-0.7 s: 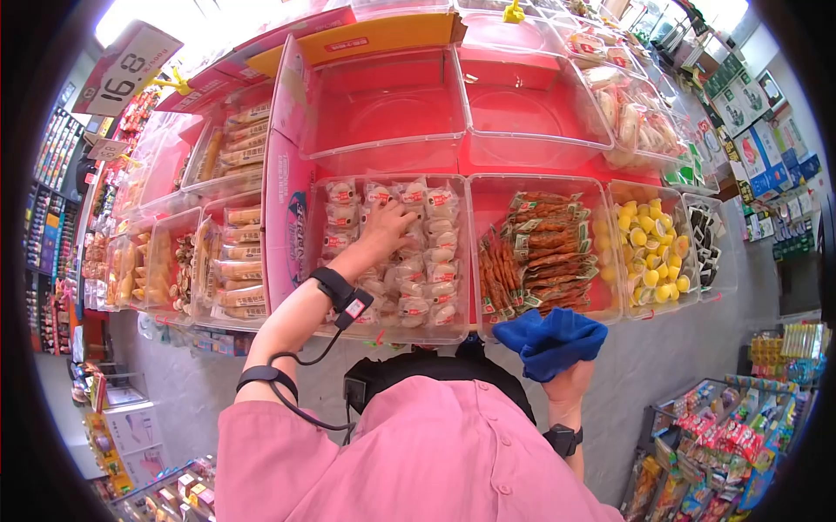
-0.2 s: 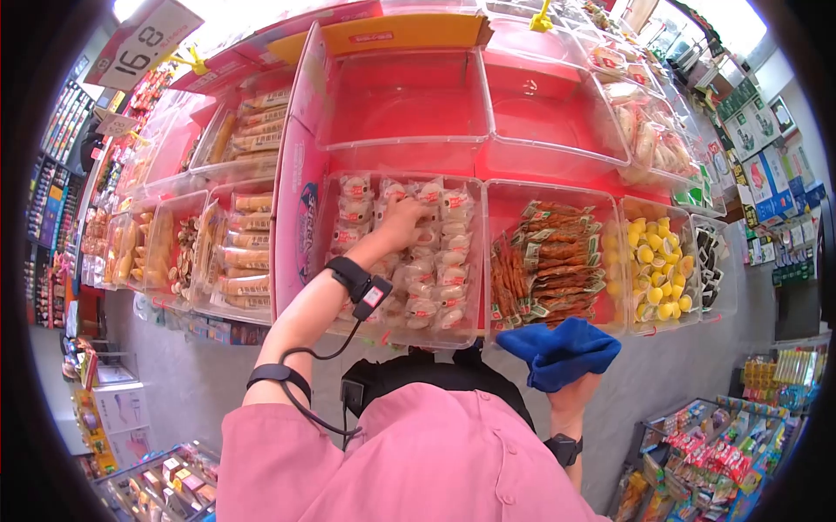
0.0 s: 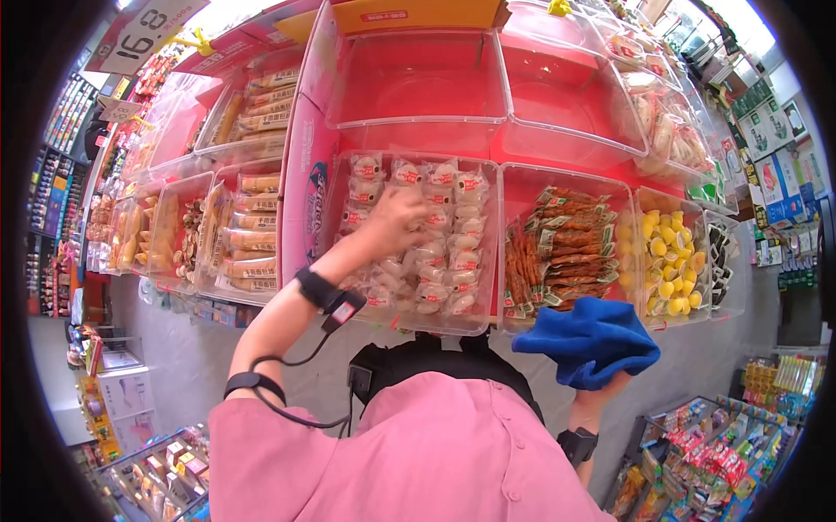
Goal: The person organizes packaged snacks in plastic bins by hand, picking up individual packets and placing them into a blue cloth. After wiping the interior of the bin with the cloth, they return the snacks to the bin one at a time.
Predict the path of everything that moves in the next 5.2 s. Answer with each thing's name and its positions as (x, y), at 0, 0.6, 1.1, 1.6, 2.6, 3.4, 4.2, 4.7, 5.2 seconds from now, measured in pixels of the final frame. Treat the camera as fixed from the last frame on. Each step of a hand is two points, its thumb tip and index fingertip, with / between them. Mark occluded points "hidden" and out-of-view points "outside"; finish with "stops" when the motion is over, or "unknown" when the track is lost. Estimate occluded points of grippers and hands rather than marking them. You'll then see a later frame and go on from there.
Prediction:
blue cloth: (590, 342) (573, 338) (570, 339) (570, 341) (575, 337) (570, 326) stops
left hand: (420, 243)/(425, 222) (372, 300)/(384, 271) (381, 308)/(389, 274) (374, 306)/(396, 275) (383, 263)/(389, 248) (400, 248)/(402, 237) (350, 260)/(360, 235) (349, 276)/(349, 249) (345, 282)/(353, 268)
right hand: (631, 354)/(618, 330) (623, 345)/(600, 322) (617, 341)/(593, 318) (616, 342)/(590, 321) (624, 336)/(600, 318) (621, 322)/(593, 303) (622, 325)/(597, 304) (614, 322)/(589, 303) (621, 325)/(596, 308)

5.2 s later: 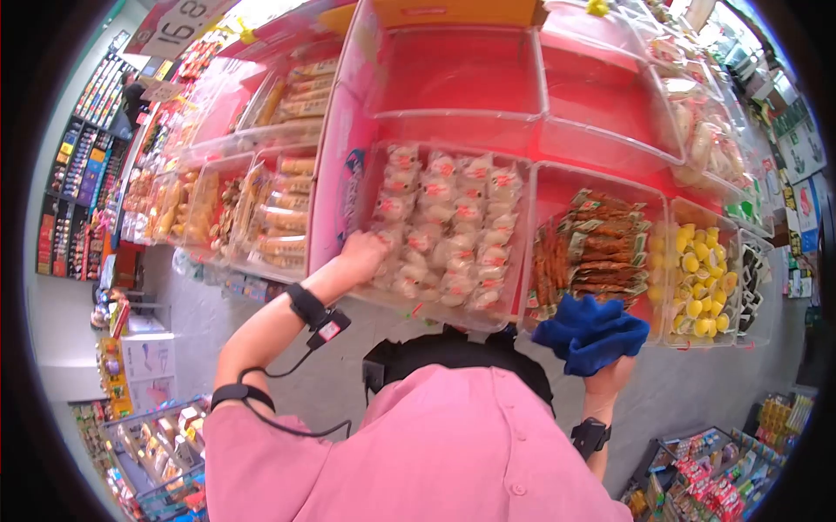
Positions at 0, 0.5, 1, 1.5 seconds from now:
blue cloth: (590, 334) (595, 341) (594, 341) (647, 360)
left hand: (372, 267)/(382, 254) (380, 257)/(391, 243) (374, 262)/(377, 256) (387, 266)/(398, 246)
right hand: (642, 338)/(618, 317) (645, 344)/(624, 321) (643, 344)/(622, 321) (682, 385)/(676, 349)

